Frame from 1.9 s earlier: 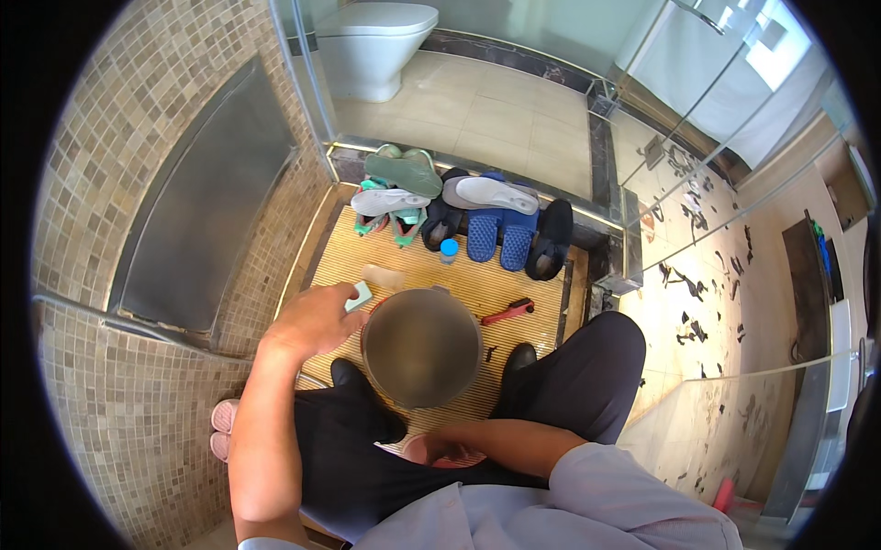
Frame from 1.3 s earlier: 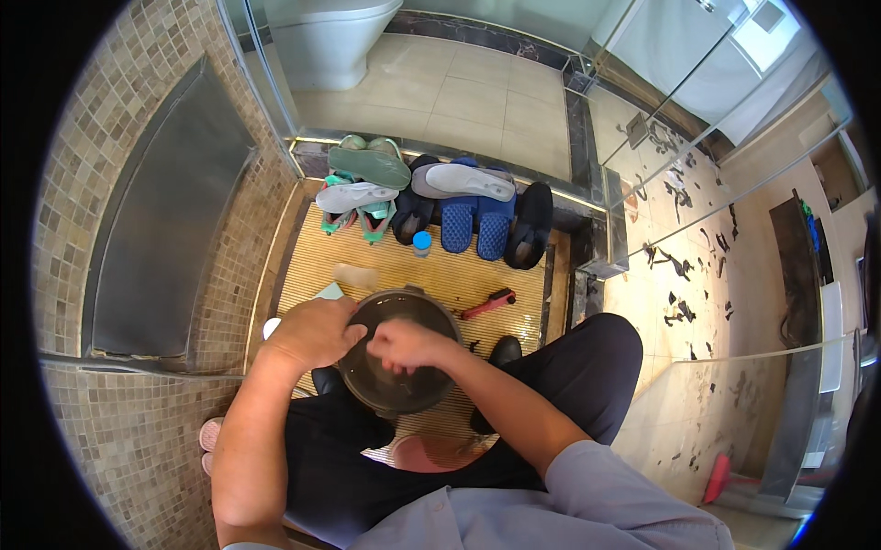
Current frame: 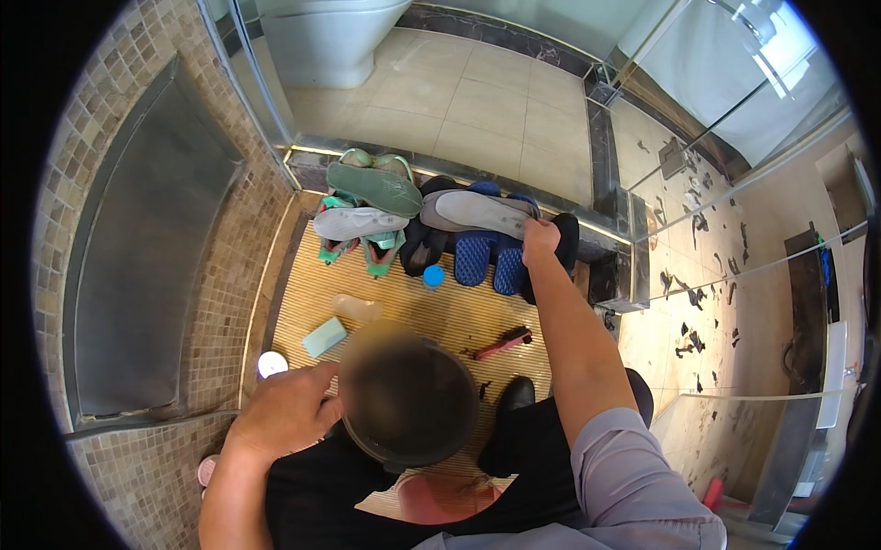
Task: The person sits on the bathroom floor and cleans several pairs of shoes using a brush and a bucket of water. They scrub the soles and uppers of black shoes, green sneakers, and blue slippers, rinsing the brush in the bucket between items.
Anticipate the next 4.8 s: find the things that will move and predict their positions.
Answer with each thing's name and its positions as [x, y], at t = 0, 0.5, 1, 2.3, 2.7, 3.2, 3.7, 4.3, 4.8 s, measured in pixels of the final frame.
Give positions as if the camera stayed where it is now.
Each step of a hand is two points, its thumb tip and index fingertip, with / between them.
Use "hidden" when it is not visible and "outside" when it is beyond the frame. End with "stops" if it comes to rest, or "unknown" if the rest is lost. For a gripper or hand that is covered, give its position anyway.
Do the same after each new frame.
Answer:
pair of grey insoles: [479, 212] [506, 183] [488, 245] [456, 288] [419, 366] [417, 413] [417, 400] [404, 353] [399, 393]
left hand: [353, 405]/[337, 374] [339, 386]/[325, 356] [342, 382]/[326, 352] [288, 343]/[270, 331] [302, 345]/[280, 327] [304, 353]/[280, 334] [297, 355]/[272, 335] [304, 349]/[279, 326] [305, 354]/[280, 331]
right hand: [525, 221]/[535, 218] [556, 167]/[562, 165] [558, 212]/[559, 210] [505, 239]/[505, 227] [435, 331]/[440, 317] [432, 370]/[435, 358] [428, 375]/[428, 358] [412, 345]/[418, 328] [438, 391]/[438, 380]

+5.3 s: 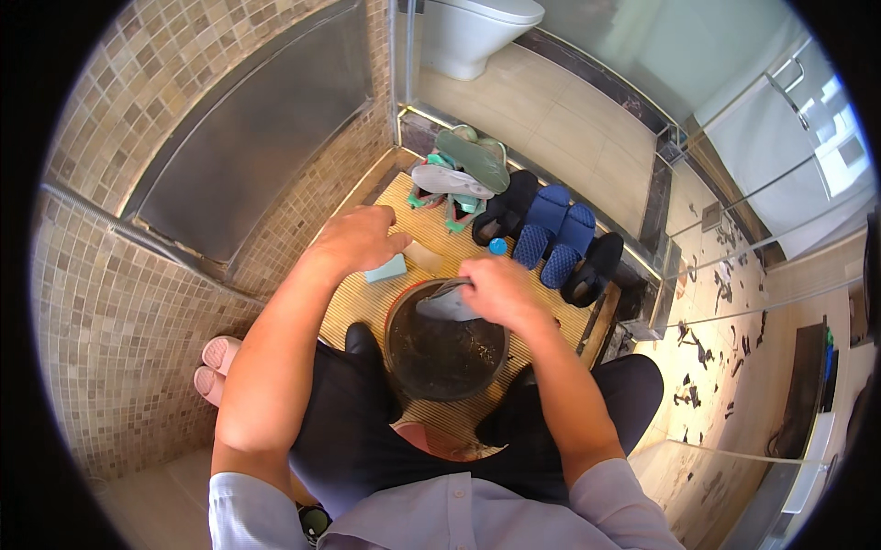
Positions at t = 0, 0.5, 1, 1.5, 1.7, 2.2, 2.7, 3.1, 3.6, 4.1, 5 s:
pair of grey insoles: [449, 302] [455, 238] [410, 243] stops
red-handled brush: [532, 327] [532, 327] [532, 327] [532, 327] [532, 327] [532, 327] [532, 327] [538, 328] [547, 306] [546, 311] [516, 330]
left hand: [405, 237]/[384, 223] [488, 363]/[468, 351] [466, 353]/[451, 344] [462, 344]/[449, 331] [461, 336]/[445, 323] [433, 311]/[426, 310] [436, 309]/[424, 304] [450, 307]/[430, 297] [449, 305]/[428, 295] [452, 294]/[430, 287] [449, 304]/[427, 295]
right hand: [469, 287]/[467, 281] [469, 232]/[477, 236] [509, 253]/[515, 261] [536, 281]/[537, 287] [529, 278]/[530, 281] [519, 328]/[526, 326] [515, 334]/[508, 344] [516, 331]/[516, 340] [532, 311]/[529, 315] [531, 313]/[530, 316] [497, 363]/[498, 366]

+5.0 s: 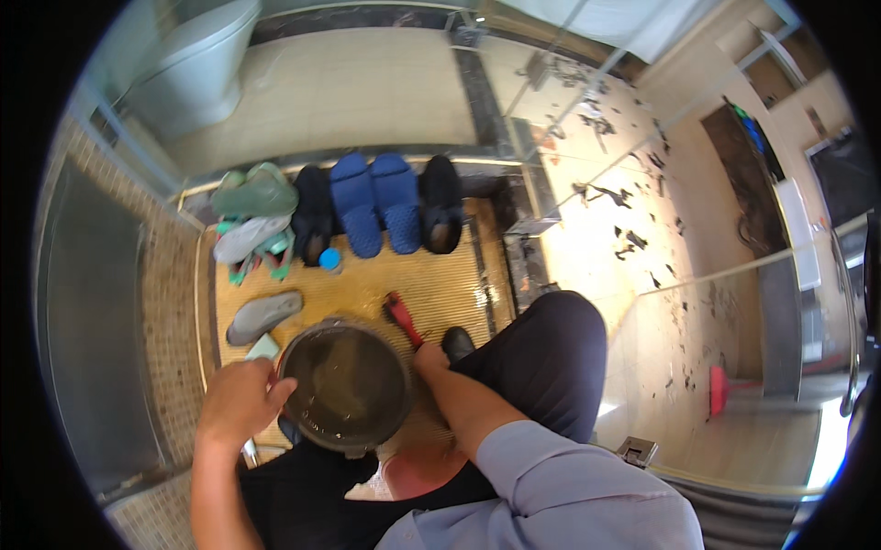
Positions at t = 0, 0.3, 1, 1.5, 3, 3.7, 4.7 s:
left hand: [289, 387]/[270, 390] [284, 383]/[263, 384] [279, 385]/[262, 379] [292, 380]/[275, 378] [294, 376]/[274, 376] [289, 373]/[272, 365] [292, 367]/[273, 360]
right hand: [421, 351]/[426, 352] [401, 346]/[405, 346] [590, 226]/[585, 217] [457, 276]/[464, 272] [419, 353]/[425, 355] [432, 278]/[436, 281] [408, 288]/[411, 285]

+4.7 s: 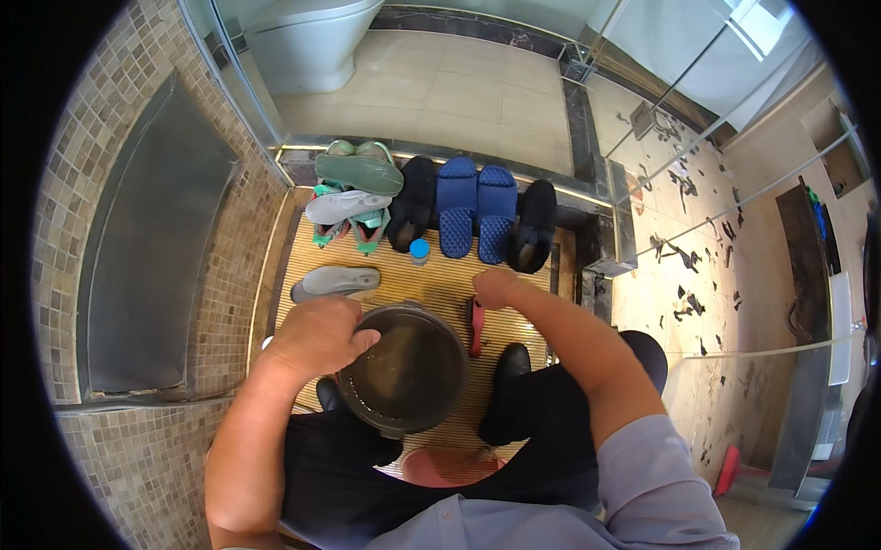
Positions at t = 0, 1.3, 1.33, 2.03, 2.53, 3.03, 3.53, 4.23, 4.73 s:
black slip-on shoe: [531, 227] [538, 222] [540, 222] [405, 374] [396, 360] [402, 355] [400, 364] [396, 356] [412, 391]
left hand: [372, 337]/[352, 326] [370, 340]/[348, 333] [369, 338]/[349, 331] [337, 325]/[317, 318] [345, 327]/[325, 318] [344, 333]/[326, 317] [338, 323]/[320, 310] [355, 337]/[382, 359] [390, 366]/[393, 369]
right hand: [483, 296]/[486, 294] [537, 244]/[542, 246] [540, 238]/[545, 240] [416, 340]/[419, 337] [417, 393]/[413, 385] [420, 382]/[419, 376] [395, 342]/[395, 341] [382, 342]/[378, 335] [406, 377]/[409, 378]

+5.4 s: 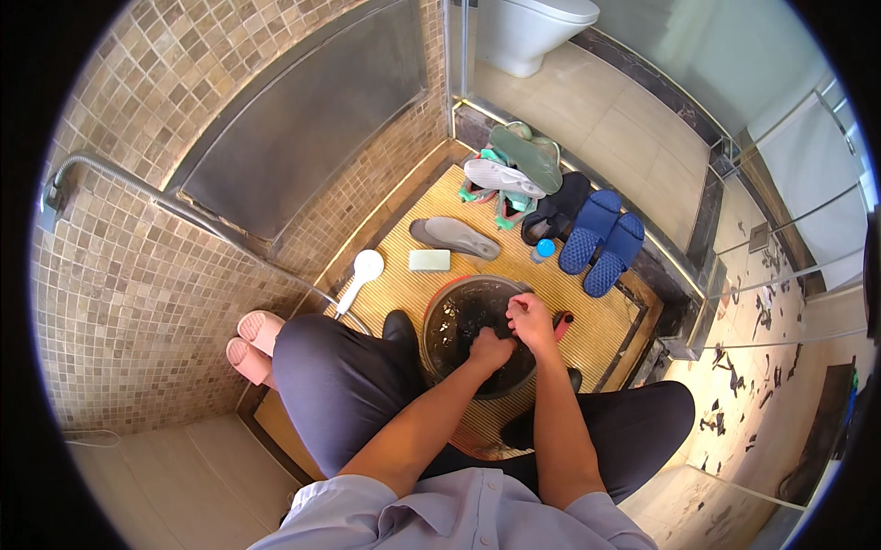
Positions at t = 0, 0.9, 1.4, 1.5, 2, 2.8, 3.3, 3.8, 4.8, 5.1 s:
black slip-on shoe: [493, 334] [484, 349] [489, 339] [498, 341] [482, 334] [469, 339] [477, 339] [489, 327] [455, 263] [450, 269]
pale green block scrub brush: [429, 260] [425, 260] [434, 226] [461, 222] [505, 330] [496, 329] [500, 330] [519, 340] [558, 317] [561, 313]
left hand: [511, 345]/[489, 336] [511, 332]/[511, 346] [505, 336]/[490, 339] [501, 332]/[485, 332] [470, 321]/[464, 318] [465, 316]/[470, 325] [473, 303]/[484, 307] [480, 311]/[489, 310] [426, 258]/[463, 238] [421, 260]/[457, 241]
right hand: [511, 302]/[509, 301] [436, 269]/[433, 251] [439, 250]/[449, 235] [464, 250]/[467, 225] [500, 327]/[502, 324] [489, 328]/[506, 324] [486, 337]/[510, 334] [514, 331]/[514, 336] [557, 310]/[555, 309] [559, 307]/[559, 306]

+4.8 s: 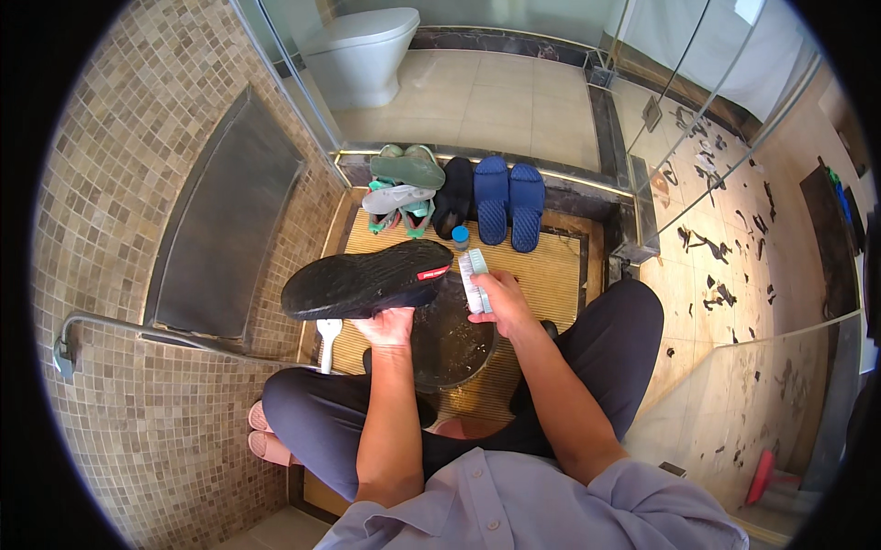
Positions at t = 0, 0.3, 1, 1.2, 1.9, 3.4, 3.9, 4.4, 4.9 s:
black slip-on shoe: [368, 280] [367, 288] [422, 282] [429, 284] [445, 297] [430, 287] [434, 290] [417, 287] [411, 297]
pale green block scrub brush: [475, 280] [476, 276] [474, 270] [445, 264] [470, 257] [453, 266] [449, 262] [466, 253] [456, 266]
left hand: [344, 288]/[364, 259] [342, 291]/[361, 263] [397, 285]/[417, 276] [408, 288]/[428, 279] [410, 286]/[443, 280] [381, 284]/[426, 269] [388, 280]/[433, 271] [438, 296]/[432, 314] [457, 310]/[440, 325]
right hand: [473, 276]/[479, 277] [474, 272]/[483, 273] [465, 275]/[489, 250] [442, 288]/[466, 242] [463, 285]/[482, 246] [448, 294]/[472, 253] [454, 289]/[472, 243] [471, 278]/[477, 236] [472, 287]/[458, 249]

